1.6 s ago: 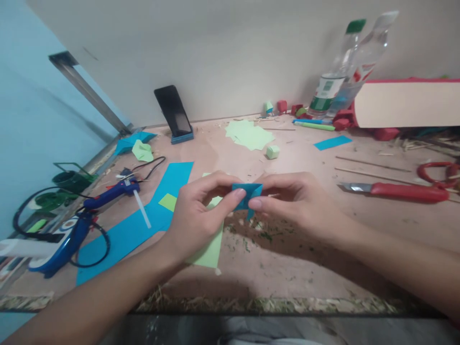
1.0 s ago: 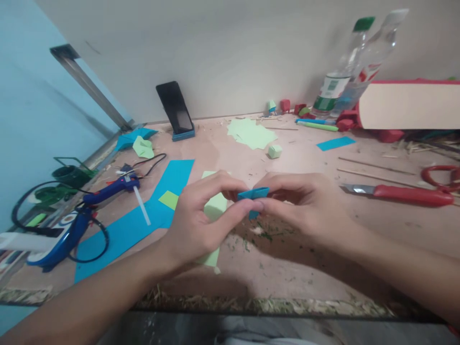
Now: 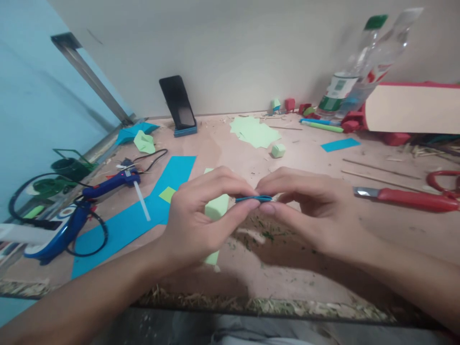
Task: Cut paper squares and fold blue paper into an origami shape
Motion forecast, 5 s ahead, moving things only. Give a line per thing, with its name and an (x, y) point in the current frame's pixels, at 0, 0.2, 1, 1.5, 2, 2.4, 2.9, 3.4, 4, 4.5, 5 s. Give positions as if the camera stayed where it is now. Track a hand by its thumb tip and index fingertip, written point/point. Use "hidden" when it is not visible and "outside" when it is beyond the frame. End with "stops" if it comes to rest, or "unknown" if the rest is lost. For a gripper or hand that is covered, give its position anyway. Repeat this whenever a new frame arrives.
folded blue origami paper: (254, 198) (255, 198) (252, 197) (253, 196) (254, 197) (256, 196) (256, 197) (254, 194) (252, 191) (256, 186) (258, 195)
left hand: (254, 201)/(260, 203) (254, 202)/(261, 203) (255, 201)/(257, 202) (256, 201)/(255, 201) (257, 200)/(254, 203) (252, 200)/(257, 199) (252, 198)/(253, 198) (251, 193)/(249, 193) (238, 187)/(251, 173) (243, 176)/(247, 179) (243, 184)/(249, 181)
right hand: (260, 206)/(255, 205) (263, 203)/(258, 206) (264, 201)/(252, 208) (262, 201)/(252, 206) (264, 201)/(254, 209) (264, 199)/(255, 203) (261, 200)/(264, 203) (258, 199)/(258, 197) (255, 191)/(252, 193) (258, 187)/(251, 175) (256, 188)/(252, 183)

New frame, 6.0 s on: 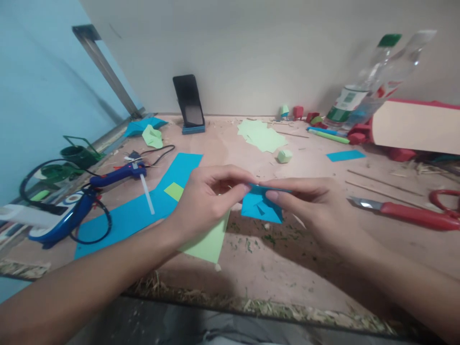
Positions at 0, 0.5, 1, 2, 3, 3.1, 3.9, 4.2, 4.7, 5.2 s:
folded blue origami paper: (262, 203) (258, 196) (261, 192) (252, 198) (253, 201) (253, 201) (256, 199) stops
left hand: (252, 184)/(257, 182) (256, 184)/(259, 182) (261, 195)/(263, 191) (255, 196)/(259, 198) (253, 200)/(256, 203) (253, 200)/(255, 203) (261, 198)/(264, 205) (263, 200)/(266, 198) (255, 188)/(255, 201) (260, 196)/(263, 199)
right hand: (264, 193)/(258, 185) (264, 201)/(256, 187) (263, 197)/(265, 192) (273, 205)/(262, 201) (267, 205)/(264, 208) (268, 203)/(266, 207) (271, 203)/(266, 210) (270, 199)/(269, 206) (269, 191)/(271, 194) (263, 201)/(269, 204)

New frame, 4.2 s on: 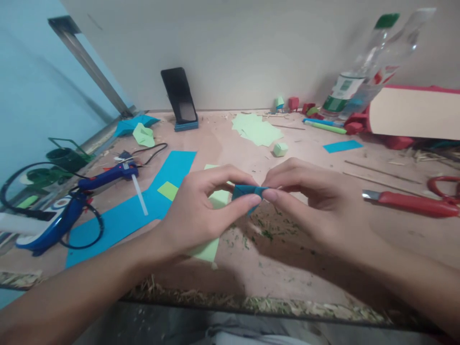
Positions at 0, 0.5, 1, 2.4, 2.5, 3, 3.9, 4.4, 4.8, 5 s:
folded blue origami paper: (249, 193) (252, 195) (250, 194) (242, 192) (242, 192) (245, 193) (250, 206) (254, 196) (254, 192) (250, 183)
left hand: (257, 195)/(260, 193) (248, 183)/(248, 196) (255, 191)/(257, 194) (251, 182)/(248, 188) (251, 180)/(247, 187) (252, 187)/(253, 189) (261, 197)/(259, 205) (261, 189)/(254, 204) (254, 184)/(249, 197) (250, 178)/(244, 193)
right hand: (264, 194)/(263, 201) (263, 185)/(266, 189) (257, 196)/(264, 199) (243, 210)/(261, 221) (244, 208)/(262, 221) (244, 211)/(263, 222) (249, 200)/(262, 205) (255, 187)/(266, 193) (259, 188)/(266, 199) (257, 184)/(265, 187)

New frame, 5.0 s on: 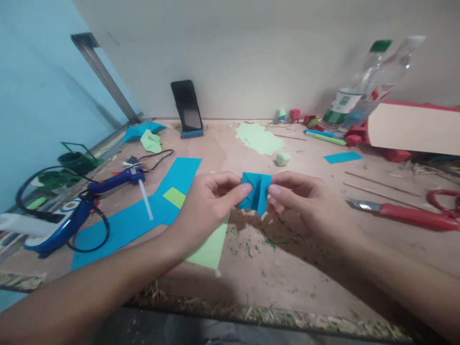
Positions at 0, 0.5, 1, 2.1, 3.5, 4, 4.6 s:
folded blue origami paper: (255, 193) (264, 190) (263, 190) (260, 202) (261, 209) (264, 199) (259, 200)
left hand: (255, 187)/(250, 202) (255, 185)/(249, 201) (256, 187)/(249, 203) (255, 190)/(251, 185) (259, 201)/(258, 209) (256, 191)/(258, 186) (255, 193)/(259, 186)
right hand: (262, 193)/(269, 196) (270, 186)/(269, 199) (268, 188)/(268, 197) (265, 194)/(259, 188) (260, 201)/(259, 206) (270, 190)/(265, 186) (261, 191)/(258, 194)

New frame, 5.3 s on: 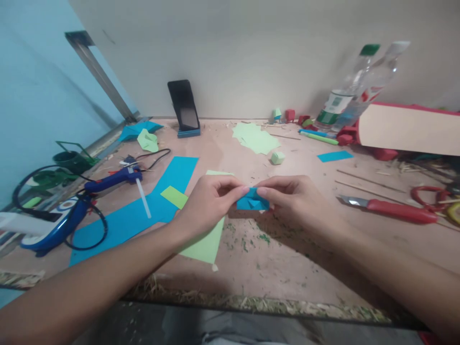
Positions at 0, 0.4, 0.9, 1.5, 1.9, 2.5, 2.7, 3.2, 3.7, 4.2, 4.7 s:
folded blue origami paper: (252, 199) (252, 204) (257, 193) (258, 196) (254, 195) (254, 188) (254, 187) (255, 187) (255, 187) (254, 189) (256, 194)
left hand: (252, 187)/(247, 201) (253, 192)/(249, 202) (247, 187)/(249, 187) (250, 190)/(255, 192) (254, 189)/(246, 205) (251, 183)/(242, 200) (251, 183)/(245, 197) (249, 182)/(243, 196) (251, 183)/(247, 172) (253, 186)/(240, 197) (254, 192)/(247, 200)
right hand: (256, 189)/(256, 199) (254, 194)/(258, 205) (257, 186)/(255, 189) (262, 186)/(262, 186) (260, 179)/(255, 173) (257, 192)/(261, 192) (259, 191)/(264, 190) (261, 189)/(264, 189) (260, 188)/(266, 189) (257, 194)/(262, 193) (259, 190)/(264, 199)

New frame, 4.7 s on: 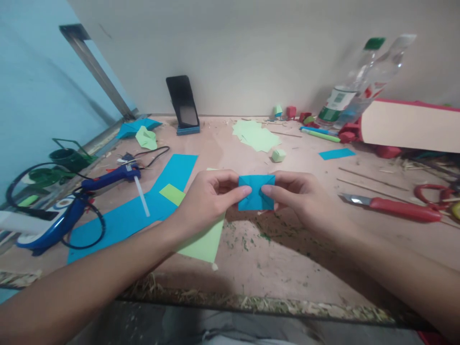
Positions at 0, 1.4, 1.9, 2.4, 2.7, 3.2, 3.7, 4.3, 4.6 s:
folded blue origami paper: (257, 193) (261, 186) (257, 185) (247, 169) (246, 169) (251, 169) (253, 173) (252, 175) (256, 180)
left hand: (255, 190)/(248, 198) (253, 202)/(257, 198) (255, 187)/(250, 192) (245, 169)/(240, 178) (251, 174)/(241, 180) (253, 181)/(246, 184) (248, 180)/(241, 188) (250, 174)/(249, 189) (254, 182)/(253, 194)
right hand: (260, 188)/(265, 198) (262, 184)/(264, 191) (255, 191)/(256, 195) (264, 172)/(260, 155) (262, 176)/(260, 178) (261, 178)/(259, 181) (258, 183)/(263, 191) (260, 184)/(270, 175) (254, 185)/(263, 199)

